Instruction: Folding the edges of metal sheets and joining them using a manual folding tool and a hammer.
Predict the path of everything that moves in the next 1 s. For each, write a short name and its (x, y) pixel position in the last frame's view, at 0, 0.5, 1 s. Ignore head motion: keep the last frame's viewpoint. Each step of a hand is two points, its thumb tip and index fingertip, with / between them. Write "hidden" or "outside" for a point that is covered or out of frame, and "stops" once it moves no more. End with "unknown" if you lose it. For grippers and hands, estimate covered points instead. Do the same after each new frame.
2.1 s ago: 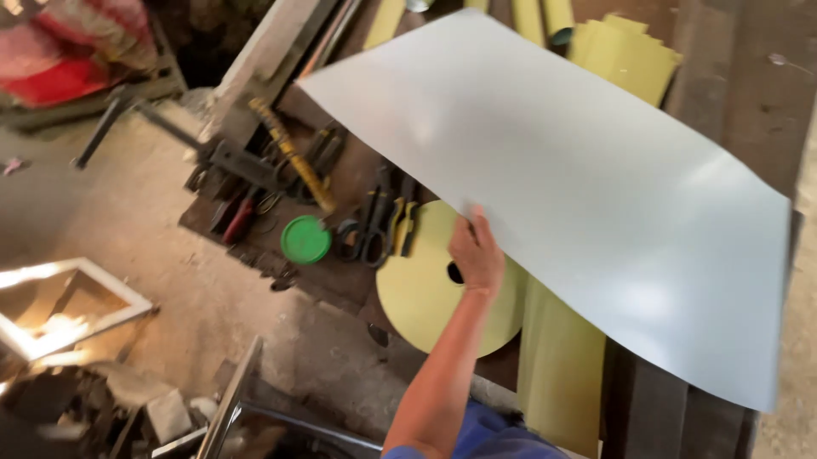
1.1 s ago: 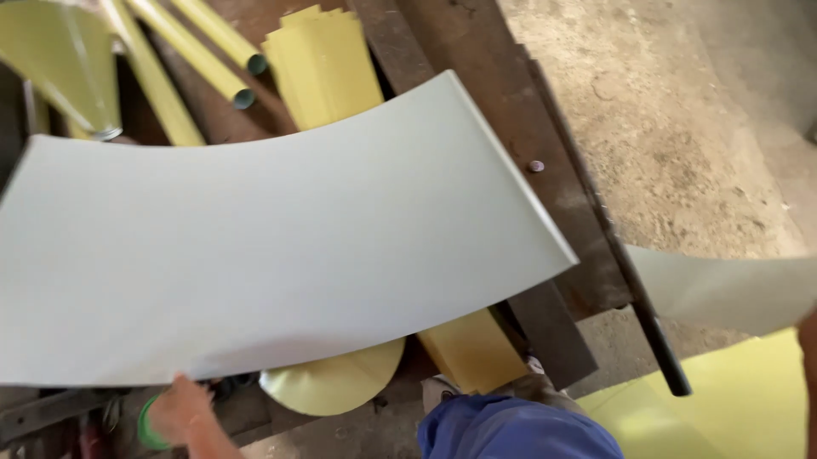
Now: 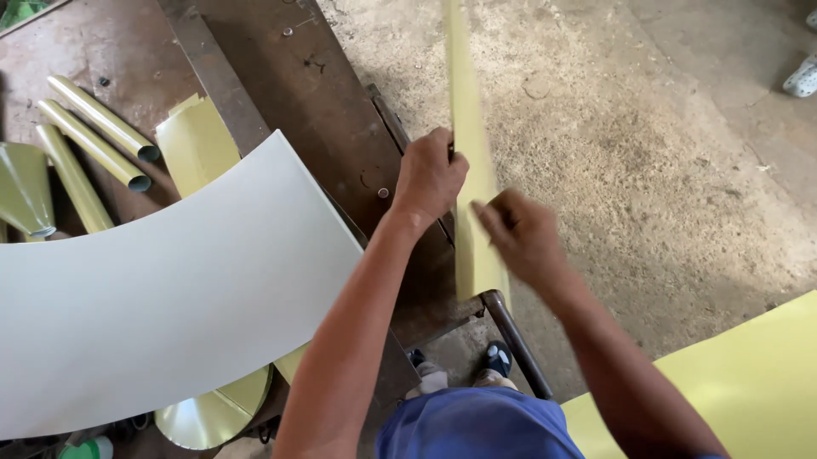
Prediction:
curved blue-grey metal sheet with yellow back: (472, 159) (602, 159) (589, 175)
left hand: (455, 155)/(451, 149) (550, 172)/(564, 163) (406, 35)/(406, 31)

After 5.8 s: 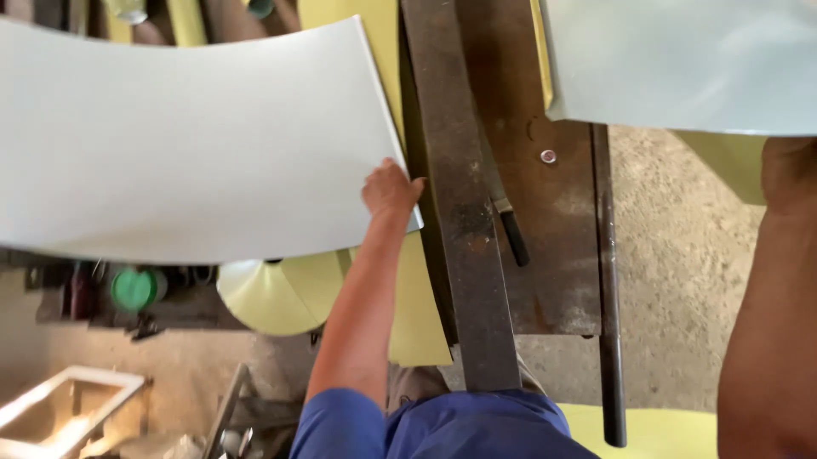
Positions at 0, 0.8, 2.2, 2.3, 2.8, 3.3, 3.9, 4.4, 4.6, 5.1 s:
large curved pale grey metal sheet: (179, 150) (192, 208) (279, 186) (285, 191) (289, 182) (289, 180) (276, 182) (235, 194) (231, 187) (236, 176)
curved blue-grey metal sheet with yellow back: hidden hidden (595, 161) (598, 162) (624, 158) (614, 174) (609, 178) (597, 155) (591, 149) (579, 152)
narrow grey metal strip: hidden (377, 300) (394, 320) stops
left hand: (423, 177)/(392, 171) (376, 186)/(361, 199) (497, 223)/(488, 184) (496, 231)/(488, 193) (493, 224)/(473, 185) (473, 201)/(469, 177) (466, 182)/(448, 155) (471, 177)/(457, 152) (476, 170)/(462, 144) (464, 164)/(457, 139)

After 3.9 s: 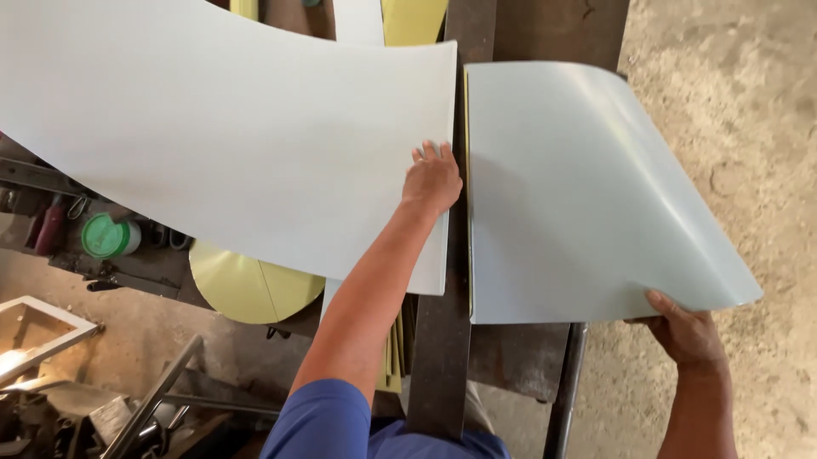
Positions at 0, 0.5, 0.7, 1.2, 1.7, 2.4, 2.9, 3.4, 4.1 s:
large curved pale grey metal sheet: (243, 134) (193, 137) (185, 129) (194, 118) (210, 128) (222, 164) (219, 187) stops
curved blue-grey metal sheet with yellow back: (600, 198) (593, 171) (589, 164) (577, 164) (585, 162) (593, 199) (588, 222) stops
left hand: (452, 173)/(439, 141) (457, 169)/(447, 140) (463, 162)/(453, 131) (450, 154)/(449, 125) (468, 163)/(460, 135) (509, 196)/(501, 164) (456, 213)/(453, 186) (204, 237)/(183, 227) (116, 282)/(110, 265)
right hand: (652, 290)/(662, 254) (620, 265)/(631, 239) (619, 260)/(631, 237) (605, 262)/(618, 240) (621, 263)/(618, 249) (509, 277)/(519, 245) (503, 255)/(515, 221) (531, 263)/(553, 231) (528, 288)/(545, 257)

